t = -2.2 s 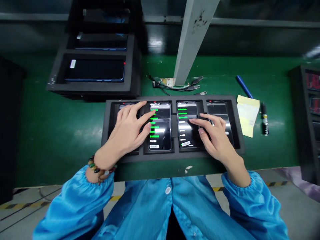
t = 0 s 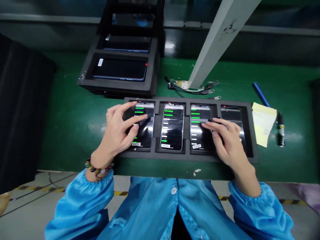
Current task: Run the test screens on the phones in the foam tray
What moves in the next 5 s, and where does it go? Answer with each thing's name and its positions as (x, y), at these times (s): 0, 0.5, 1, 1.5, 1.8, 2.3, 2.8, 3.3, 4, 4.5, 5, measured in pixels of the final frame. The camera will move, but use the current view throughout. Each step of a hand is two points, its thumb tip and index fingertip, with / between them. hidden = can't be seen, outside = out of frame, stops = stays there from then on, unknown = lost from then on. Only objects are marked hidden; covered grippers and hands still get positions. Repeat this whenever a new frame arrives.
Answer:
smartphone with white sticker: (202, 128) (202, 128) (202, 128) (202, 128) (202, 128) (214, 127) (205, 130) (202, 130) stops
left hand: (138, 124)/(147, 116) (142, 121)/(150, 110) (134, 129)/(140, 120) (154, 124)/(151, 105) (155, 117)/(155, 100) (150, 117)/(145, 98) (181, 125)/(185, 106) (180, 125)/(181, 105) (129, 139)/(118, 121) (130, 123)/(123, 111) (128, 122)/(124, 110)
right hand: (214, 133)/(205, 125) (217, 131)/(208, 122) (192, 135)/(181, 125) (195, 125)/(203, 109) (192, 119)/(196, 109) (203, 122)/(217, 106) (200, 119)/(207, 108) (212, 150)/(208, 142) (204, 148)/(195, 136) (213, 145)/(206, 135) (183, 140)/(175, 128)

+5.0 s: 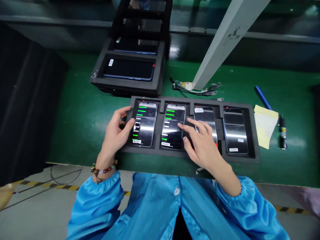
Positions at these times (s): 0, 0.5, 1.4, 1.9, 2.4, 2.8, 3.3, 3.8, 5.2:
left hand: (134, 119)/(130, 108) (139, 116)/(133, 103) (154, 114)/(143, 96) (155, 114)/(144, 96) (144, 113)/(133, 97) (140, 111)/(132, 99) (134, 111)/(131, 102) (137, 122)/(136, 111) (142, 119)/(146, 115)
right hand: (186, 138)/(178, 126) (212, 133)/(212, 119) (210, 126)/(213, 117) (209, 129)/(212, 120) (177, 128)/(177, 116) (177, 128)/(180, 112) (179, 132)/(182, 113) (217, 135)/(216, 120) (221, 135)/(212, 128)

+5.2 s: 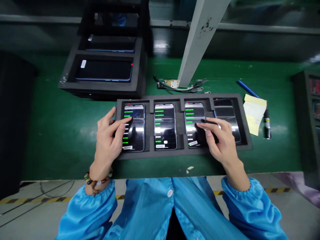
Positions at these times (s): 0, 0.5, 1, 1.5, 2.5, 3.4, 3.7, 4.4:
blue pen: (250, 91) (250, 91) (250, 91) (250, 91) (250, 91) (198, 159) (196, 162) (227, 155)
blue pen cap: (241, 84) (241, 84) (241, 84) (241, 84) (241, 84) (187, 160) (185, 164) (105, 134)
left hand: (124, 124)/(130, 119) (119, 124)/(121, 114) (123, 131)/(116, 115) (126, 126)/(117, 114) (122, 120)/(116, 110) (191, 168)/(195, 156) (191, 168)/(188, 163) (111, 133)/(118, 130)
right hand: (207, 133)/(199, 126) (203, 140)/(196, 136) (186, 141)/(176, 131) (208, 136)/(200, 126) (250, 116)/(244, 110) (204, 158)/(200, 155) (199, 162)/(200, 162) (217, 140)/(212, 140)

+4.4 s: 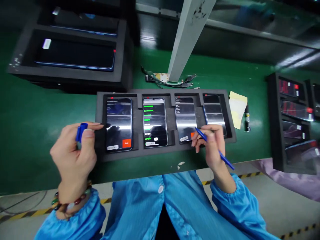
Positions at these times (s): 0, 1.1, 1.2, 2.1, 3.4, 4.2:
blue pen: (215, 149) (222, 152) (218, 151) (219, 151) (191, 151) (150, 160)
blue pen cap: (81, 132) (90, 125) (90, 125) hidden (103, 133) (103, 137)
left hand: (90, 131)/(100, 127) (95, 128)/(104, 125) (96, 127)/(105, 124) unknown
right hand: (208, 134)/(203, 135) (198, 133)/(207, 147) (196, 134)/(205, 146) (190, 135)/(199, 146) (172, 139)/(184, 151) (134, 151)/(146, 158)

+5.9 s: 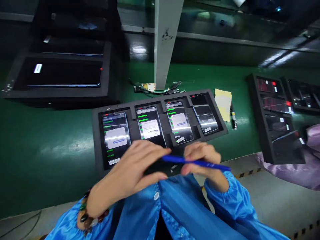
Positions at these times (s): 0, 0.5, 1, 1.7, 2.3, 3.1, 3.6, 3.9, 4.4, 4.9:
blue pen: (197, 163) (217, 102) hidden hidden hidden hidden hidden hidden hidden hidden
blue pen cap: (171, 159) (215, 95) hidden hidden hidden hidden hidden hidden hidden hidden
left hand: (160, 171)/(163, 158) (122, 153)/(126, 143) (120, 154)/(125, 142) (103, 145)/(107, 135) (104, 146)/(111, 141) (121, 137)/(130, 125) (106, 148)/(98, 130) (110, 147)/(100, 129) (108, 139)/(97, 127) (103, 135)/(97, 124)
right hand: (181, 158)/(193, 157) (222, 118)/(215, 111) (196, 136)/(184, 127) (196, 132)/(184, 125) (193, 133)/(182, 128) (190, 138)/(178, 133) (176, 140)/(163, 133) (183, 136)/(174, 128) (185, 135)/(175, 127) (195, 132)/(187, 124)

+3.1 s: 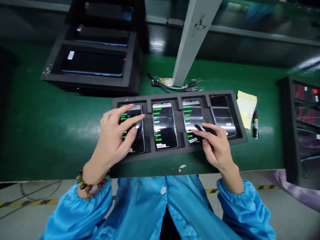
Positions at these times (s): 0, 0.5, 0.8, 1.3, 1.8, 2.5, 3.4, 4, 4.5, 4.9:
left hand: (135, 128)/(144, 118) (120, 136)/(114, 119) (124, 136)/(116, 118) (122, 129)/(114, 115) (119, 124)/(114, 113) (120, 129)/(126, 122) (117, 133)/(119, 120) (124, 137)/(121, 120) (120, 132)/(119, 118) (120, 127)/(116, 114)
right hand: (203, 140)/(191, 132) (188, 140)/(176, 130) (197, 136)/(187, 127) (199, 136)/(189, 126) (210, 134)/(202, 125) (207, 136)/(198, 129) (186, 141)/(173, 133) (234, 135)/(230, 123) (235, 134)/(233, 122) (243, 136)/(244, 125)

